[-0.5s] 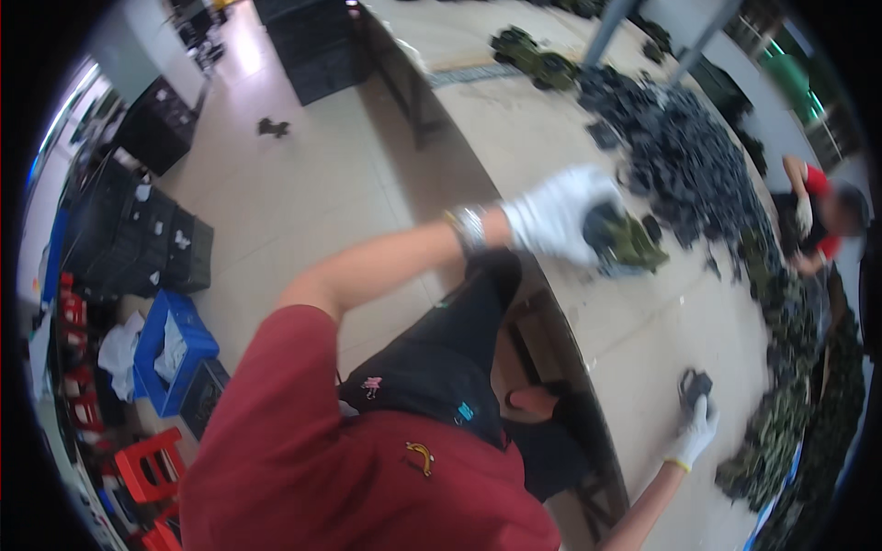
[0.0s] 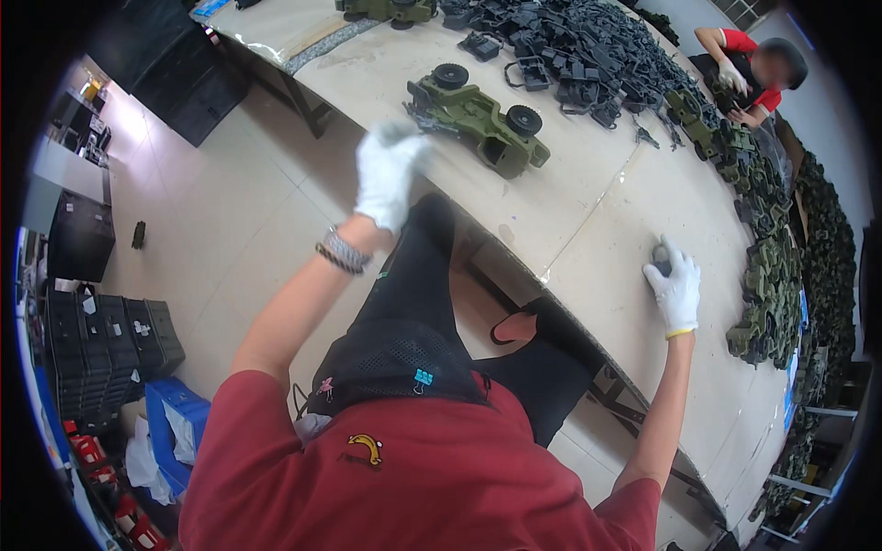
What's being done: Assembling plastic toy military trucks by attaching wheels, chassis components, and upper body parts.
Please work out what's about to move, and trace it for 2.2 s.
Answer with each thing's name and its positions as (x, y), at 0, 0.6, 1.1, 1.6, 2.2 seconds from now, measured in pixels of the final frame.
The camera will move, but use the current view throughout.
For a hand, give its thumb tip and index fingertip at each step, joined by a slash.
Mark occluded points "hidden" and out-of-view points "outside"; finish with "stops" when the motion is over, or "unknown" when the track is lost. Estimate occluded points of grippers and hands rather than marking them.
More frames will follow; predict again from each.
green toy military truck: (477, 121) (469, 97) (557, 198) (559, 219) (549, 179)
dark gray plastic truck part: (663, 258) (511, 110) (610, 228) (640, 284) (594, 275)
left hand: (416, 140)/(409, 124) (479, 113)/(489, 118) (554, 186)/(539, 180) (561, 195)/(590, 202) (584, 221)/(577, 181)
right hand: (649, 265)/(664, 232) (488, 120)/(504, 77) (624, 223)/(612, 196) (600, 285)/(663, 247) (561, 288)/(612, 240)

